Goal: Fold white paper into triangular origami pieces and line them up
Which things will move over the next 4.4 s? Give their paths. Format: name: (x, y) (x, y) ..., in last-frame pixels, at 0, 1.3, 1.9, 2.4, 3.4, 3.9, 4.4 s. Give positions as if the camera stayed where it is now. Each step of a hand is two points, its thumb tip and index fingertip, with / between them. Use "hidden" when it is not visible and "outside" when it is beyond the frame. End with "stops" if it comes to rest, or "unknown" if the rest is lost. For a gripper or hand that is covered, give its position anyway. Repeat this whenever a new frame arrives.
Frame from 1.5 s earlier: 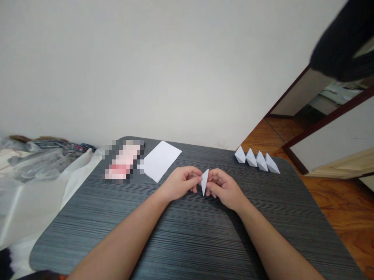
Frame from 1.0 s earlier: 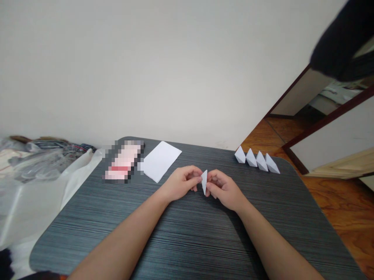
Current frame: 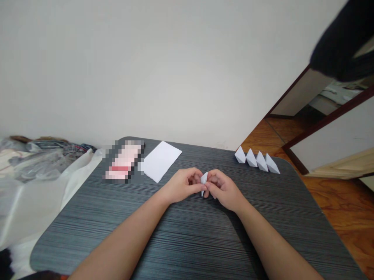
left hand: (206, 188)/(204, 182) (205, 181)/(206, 181) (205, 184)/(204, 187) (205, 183)/(203, 190) (205, 186)/(204, 192) (205, 183)/(205, 189) (200, 176)/(199, 187)
right hand: (207, 184)/(207, 182) (208, 181)/(210, 176) (207, 182)/(207, 187) (206, 182)/(205, 186) (207, 180)/(206, 184) (208, 180)/(210, 187) (206, 182)/(210, 189)

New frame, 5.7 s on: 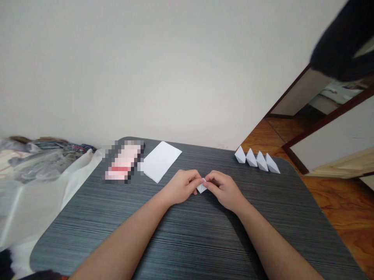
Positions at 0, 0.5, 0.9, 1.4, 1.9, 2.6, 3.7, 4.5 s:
white folded paper origami piece: (202, 187) (203, 185) (203, 174) (203, 169) (205, 173) (205, 174) (205, 176) (205, 178)
left hand: (203, 179)/(202, 187) (201, 177)/(202, 184) (194, 167)/(198, 170) (191, 163)/(191, 164) (193, 166)/(194, 169) (203, 179)/(204, 175) (204, 179)/(205, 179) (204, 182)/(203, 189)
right hand: (205, 183)/(206, 187) (208, 180)/(209, 185) (214, 174)/(212, 174) (217, 172)/(215, 172) (212, 176)/(210, 178) (214, 175)/(211, 179) (210, 178)/(210, 183) (208, 182)/(208, 187)

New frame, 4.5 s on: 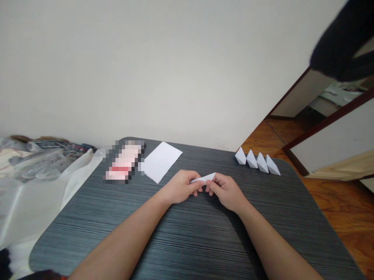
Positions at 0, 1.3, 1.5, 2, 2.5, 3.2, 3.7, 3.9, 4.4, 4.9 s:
left hand: (204, 182)/(203, 189) (204, 184)/(203, 189) (201, 180)/(202, 187) (199, 174)/(199, 181) (200, 175)/(200, 182) (202, 179)/(202, 186) (204, 182)/(203, 189) (204, 183)/(203, 189) (201, 176)/(202, 180) (201, 181)/(206, 185)
right hand: (208, 182)/(208, 188) (210, 182)/(209, 187) (212, 178)/(212, 184) (213, 176)/(212, 181) (220, 172)/(218, 178) (208, 183)/(206, 187) (208, 182)/(207, 187) (207, 183)/(206, 188) (210, 180)/(208, 183) (210, 181)/(210, 185)

